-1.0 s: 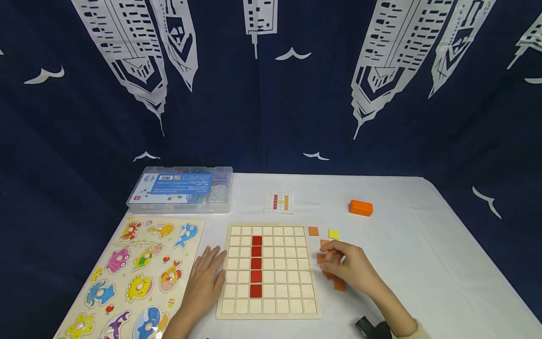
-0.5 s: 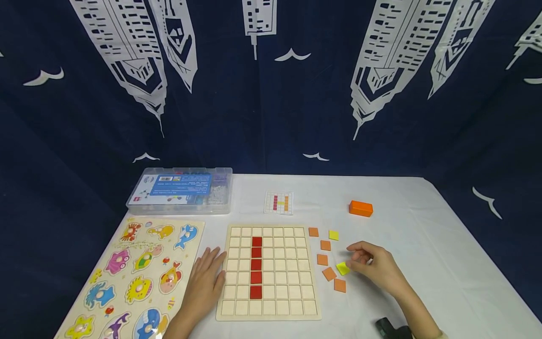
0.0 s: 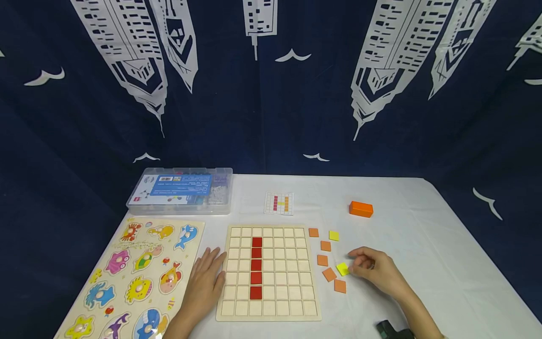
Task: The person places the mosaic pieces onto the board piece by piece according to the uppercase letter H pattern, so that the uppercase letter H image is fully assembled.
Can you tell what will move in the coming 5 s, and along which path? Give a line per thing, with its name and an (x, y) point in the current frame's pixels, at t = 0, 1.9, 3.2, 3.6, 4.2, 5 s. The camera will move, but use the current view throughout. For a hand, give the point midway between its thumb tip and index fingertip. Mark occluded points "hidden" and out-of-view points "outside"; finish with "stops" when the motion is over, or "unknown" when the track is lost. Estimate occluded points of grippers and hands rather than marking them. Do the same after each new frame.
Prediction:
yellow square mosaic tile: (343, 268) (340, 256) (270, 259) (268, 263) stops
right hand: (355, 263) (348, 258) (279, 262) (277, 266) (277, 267) (322, 240)

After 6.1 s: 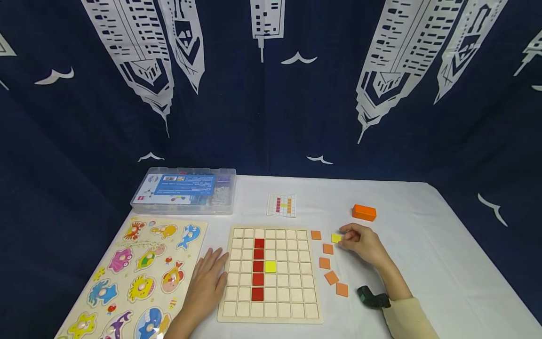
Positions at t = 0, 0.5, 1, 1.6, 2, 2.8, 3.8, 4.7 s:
yellow square mosaic tile: (336, 238) (337, 238) (336, 238) (338, 237) (328, 239) (290, 256) (282, 266) (283, 267)
right hand: (346, 238) (345, 240) (345, 240) (346, 239) (337, 242) (299, 259) (291, 268) (343, 269)

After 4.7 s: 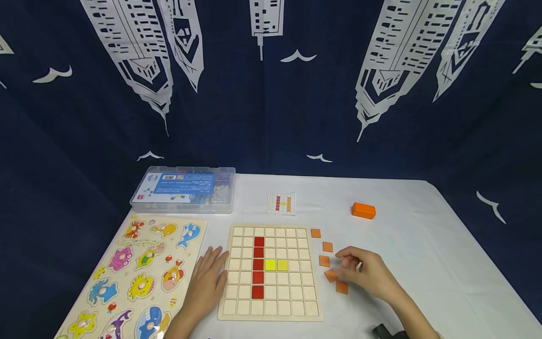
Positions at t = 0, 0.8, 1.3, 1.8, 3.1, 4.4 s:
orange square mosaic tile: (342, 287) (342, 287) (342, 287) (341, 286) (344, 264) (294, 238)
right hand: (342, 266) (352, 277) (349, 284) (349, 288) (352, 267) (302, 241)

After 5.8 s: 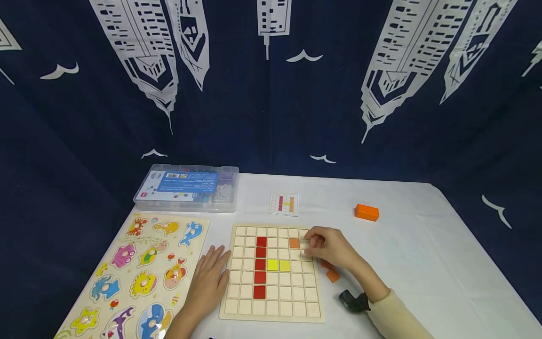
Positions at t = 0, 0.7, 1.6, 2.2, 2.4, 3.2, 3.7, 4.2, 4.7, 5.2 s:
orange square mosaic tile: (333, 275) (333, 275) (333, 275) (333, 275) (333, 275) (333, 276) (340, 264) (324, 247) (301, 249) (297, 252)
right hand: (311, 247) (343, 260) (343, 270) (341, 275) (340, 276) (342, 278) (349, 267) (336, 251) (310, 252) (306, 255)

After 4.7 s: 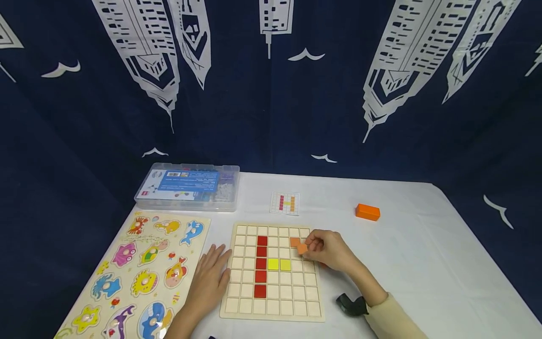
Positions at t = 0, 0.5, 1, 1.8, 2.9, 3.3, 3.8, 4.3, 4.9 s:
right hand: (311, 252) (307, 255) (305, 255) (324, 247) (340, 255) (339, 257) (337, 262) (336, 264) (339, 258)

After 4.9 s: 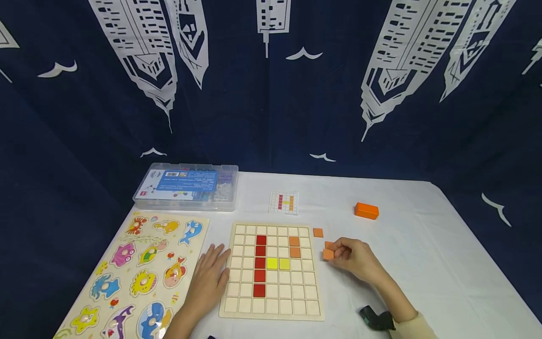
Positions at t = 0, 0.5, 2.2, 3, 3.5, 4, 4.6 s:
orange square mosaic tile: (329, 254) (314, 250) (296, 264) stops
right hand: (338, 257) (324, 253) (334, 238) (339, 240) (337, 244) stops

